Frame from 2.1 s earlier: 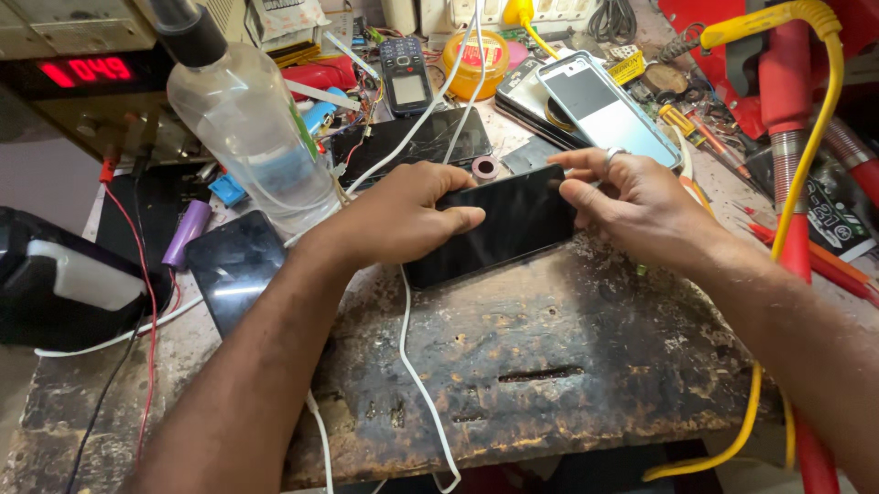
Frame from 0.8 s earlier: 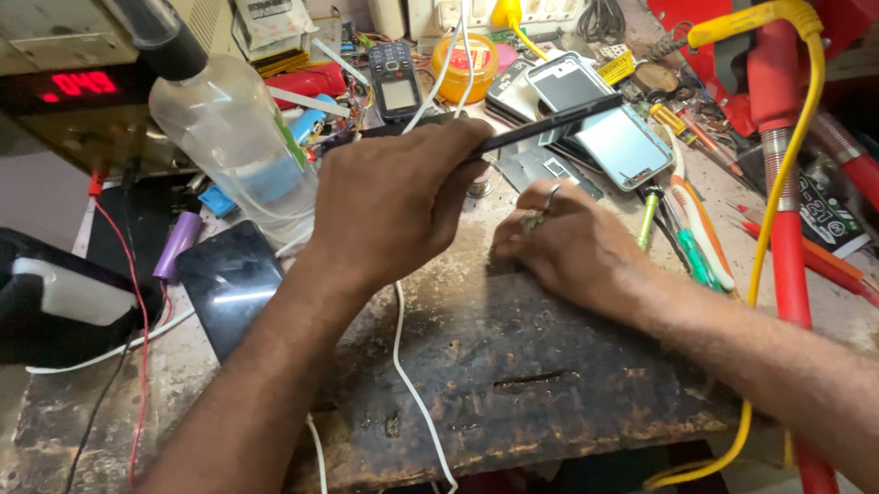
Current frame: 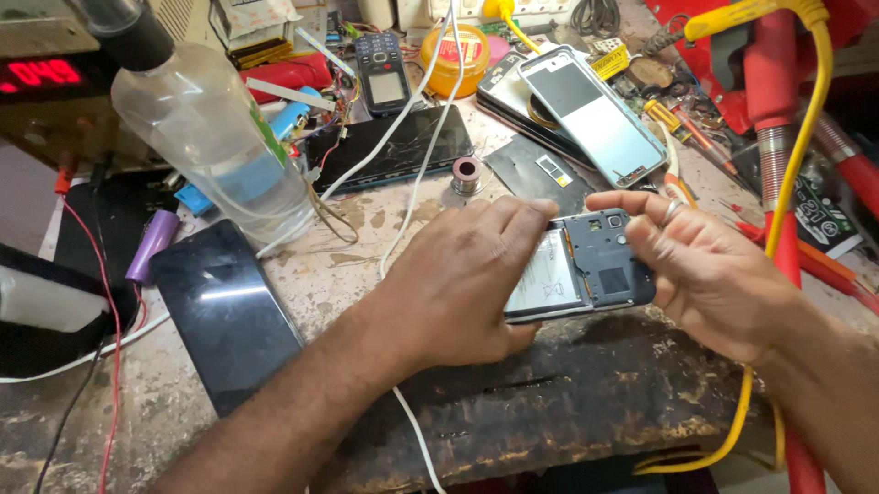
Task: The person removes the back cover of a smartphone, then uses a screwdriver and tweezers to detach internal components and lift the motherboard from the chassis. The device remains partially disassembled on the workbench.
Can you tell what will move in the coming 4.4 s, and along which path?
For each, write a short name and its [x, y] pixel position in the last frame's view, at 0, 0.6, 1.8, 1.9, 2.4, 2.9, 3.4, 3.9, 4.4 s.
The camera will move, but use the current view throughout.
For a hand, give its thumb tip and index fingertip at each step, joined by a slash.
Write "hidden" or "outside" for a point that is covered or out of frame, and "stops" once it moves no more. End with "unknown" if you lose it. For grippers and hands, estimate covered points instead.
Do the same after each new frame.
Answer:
black smartphone with open back: [543, 272] [526, 288] [518, 295] [518, 294] [515, 296] stops
green precision screwdriver: [645, 214] [645, 214] [645, 214] [645, 214] [645, 214] [645, 214] [650, 204] [640, 197] [639, 199]
black plastic motherboard cover: [607, 258] [584, 275] [570, 291] stops
left hand: [529, 328]/[543, 208] [518, 353]/[531, 232] [517, 361]/[536, 244] [519, 362]/[536, 247] [519, 366]/[527, 259] [519, 369]/[517, 252] [521, 369]/[527, 247] [518, 369]/[533, 242] [519, 368]/[534, 241]
right hand: [637, 221]/[592, 199] [613, 249]/[591, 230] [604, 263]/[618, 254] [602, 262]/[625, 258] [594, 256]/[614, 262] [633, 275]/[651, 250] [643, 237]/[686, 161] [625, 229]/[688, 150] [628, 233]/[681, 160]

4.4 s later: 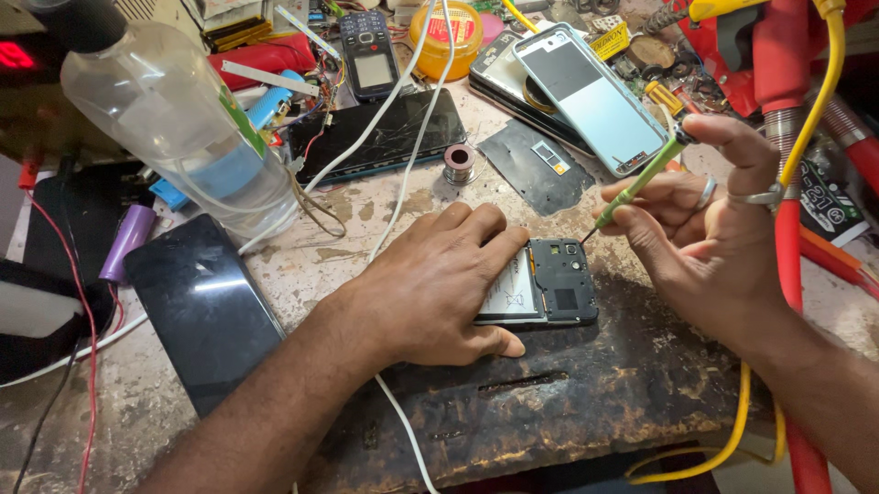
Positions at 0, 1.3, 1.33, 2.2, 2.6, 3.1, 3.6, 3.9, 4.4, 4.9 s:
black smartphone with open back: [504, 287] [497, 275] [497, 275] [502, 269] [501, 265] [489, 221] [463, 234] [478, 228] [532, 298] [513, 286]
green precision screwdriver: [639, 184] [628, 237] [628, 238] [618, 218] [624, 204] [696, 150] [682, 159] [685, 158] [635, 211] [613, 227]
black plastic motherboard cover: [563, 280] [563, 280] [563, 280] [563, 280] [554, 257] hidden hidden hidden [572, 280] [563, 268]
left hand: [514, 359]/[529, 229] [512, 341]/[509, 216] [512, 341]/[508, 215] [519, 324]/[499, 211] [519, 316]/[499, 216] [487, 228]/[439, 218] [472, 198]/[457, 189] [481, 212]/[443, 211] [512, 345]/[514, 290] [534, 336]/[519, 253]
right hand: [625, 219]/[682, 141] [613, 272]/[670, 190] [612, 272]/[669, 191] [610, 254]/[661, 160] [609, 242]/[672, 133] [671, 176]/[779, 94] [662, 183]/[756, 96] [664, 183]/[757, 99] [629, 239]/[644, 224] [603, 260]/[605, 237]

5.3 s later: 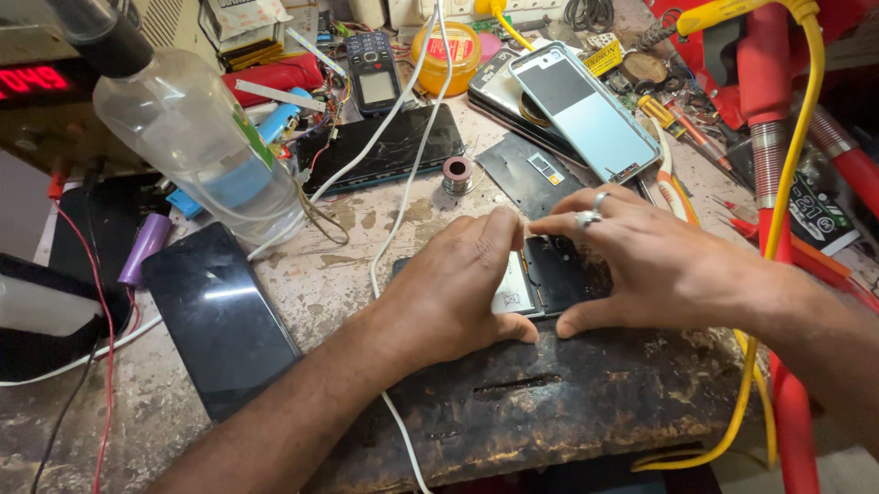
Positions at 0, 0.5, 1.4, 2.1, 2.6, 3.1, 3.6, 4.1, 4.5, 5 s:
black smartphone with open back: [508, 287] [507, 286] [525, 291] stops
green precision screwdriver: hidden hidden hidden hidden [635, 265] [635, 265] [635, 265] [619, 201] [620, 203] [607, 210]
black plastic motherboard cover: [559, 274] [554, 272] hidden [572, 276] stops
left hand: [533, 343]/[517, 244] [538, 344]/[518, 217] [561, 346]/[522, 228] [569, 342]/[536, 232] stops
right hand: [563, 331]/[536, 225] [561, 323]/[525, 221] [553, 274]/[571, 257] [559, 261]/[551, 227] [586, 254]/[568, 228] [572, 240]/[572, 236] [609, 242]/[612, 223] [620, 209]/[669, 138] [617, 217]/[671, 162] [603, 234]/[649, 174]

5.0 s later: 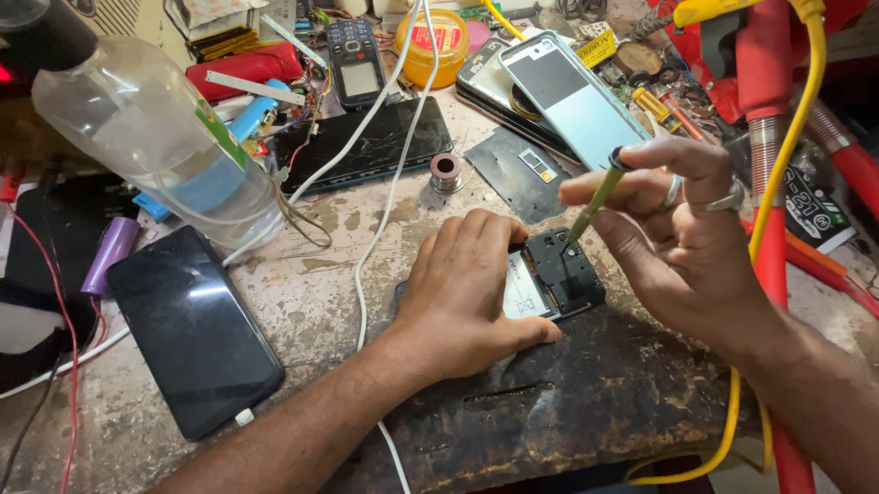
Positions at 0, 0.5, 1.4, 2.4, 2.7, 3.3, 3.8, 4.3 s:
black smartphone with open back: [515, 288] [522, 287] [506, 300] [521, 312] [527, 310] [540, 309] [523, 312] [536, 297]
green precision screwdriver: [592, 206] [601, 197] [602, 199] [615, 244] stops
black plastic motherboard cover: [564, 270] [566, 273] [468, 223] [439, 218] stops
left hand: [553, 336]/[518, 233] [582, 342]/[517, 241] [480, 275]/[427, 196] [538, 255]/[523, 261] [512, 251]/[511, 260] [514, 271]/[513, 275] [529, 259]/[520, 256] [543, 311]/[524, 287]
right hand: [589, 230]/[634, 170] [596, 214]/[645, 144] [595, 230]/[588, 207] [571, 308]/[562, 220] [571, 333]/[554, 224] [565, 331]/[555, 224] [565, 336]/[551, 230] [567, 338]/[556, 226]

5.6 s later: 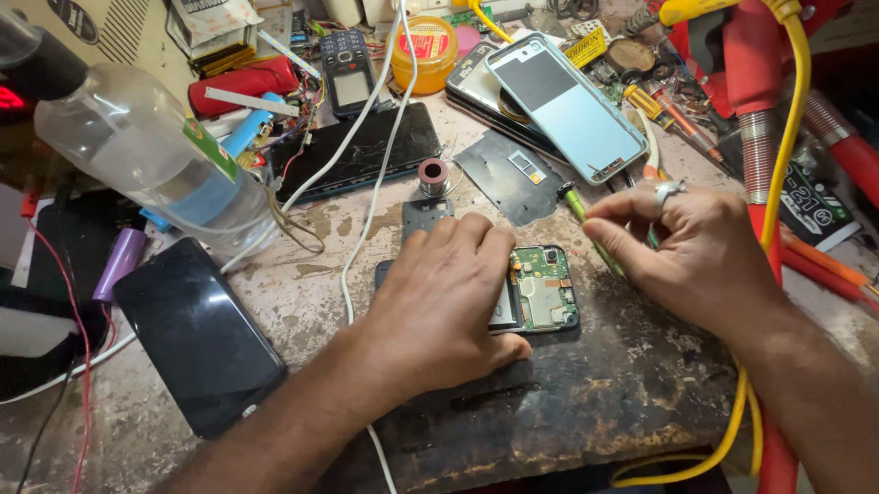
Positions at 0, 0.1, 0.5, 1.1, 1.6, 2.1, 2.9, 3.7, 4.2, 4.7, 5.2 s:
black smartphone with open back: [500, 299] [497, 298] [510, 293] [495, 282] [518, 283] [520, 285] [494, 287] stops
dark metal tweezers: [621, 182] [621, 182] [621, 182] [621, 182] [621, 182] [621, 182] [631, 204] [744, 177] [720, 190] [698, 200] [678, 194]
left hand: [520, 362]/[506, 234] [520, 358]/[499, 232] [519, 309]/[497, 243] [516, 303]/[496, 296] [526, 306]/[496, 282] [513, 304]/[512, 251] [530, 364]/[528, 231] [532, 362]/[525, 239] [531, 356]/[534, 227] [534, 359]/[539, 228] [530, 357]/[555, 227]
right hand: [594, 229]/[594, 215] [595, 235]/[593, 225] [557, 325]/[559, 223] [538, 346]/[557, 246] [541, 338]/[560, 248] [604, 243]/[614, 212] [653, 233]/[657, 213] [676, 195]/[677, 193] [657, 218]/[693, 177] [637, 217]/[668, 180] [623, 231]/[643, 199]

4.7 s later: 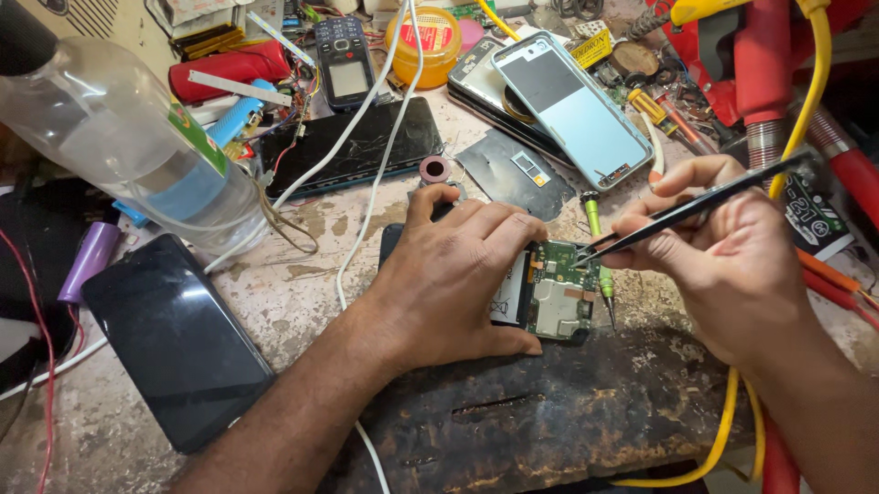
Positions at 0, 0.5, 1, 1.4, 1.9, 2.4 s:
green phone motherboard: [564, 290] [558, 288] [556, 286] [552, 284] [547, 284] [542, 247]
dark metal tweezers: [694, 207] [677, 201] [635, 218] [623, 179] stops
left hand: [532, 359]/[540, 230] [528, 357]/[556, 229] [533, 352]/[547, 228] [537, 352]/[543, 224] [537, 352]/[543, 228] [540, 307]/[542, 192]
right hand: [634, 221]/[665, 187] [621, 235]/[641, 204] [650, 246]/[637, 193] [582, 270]/[578, 241] [573, 275]/[576, 247] [584, 252]/[571, 224]

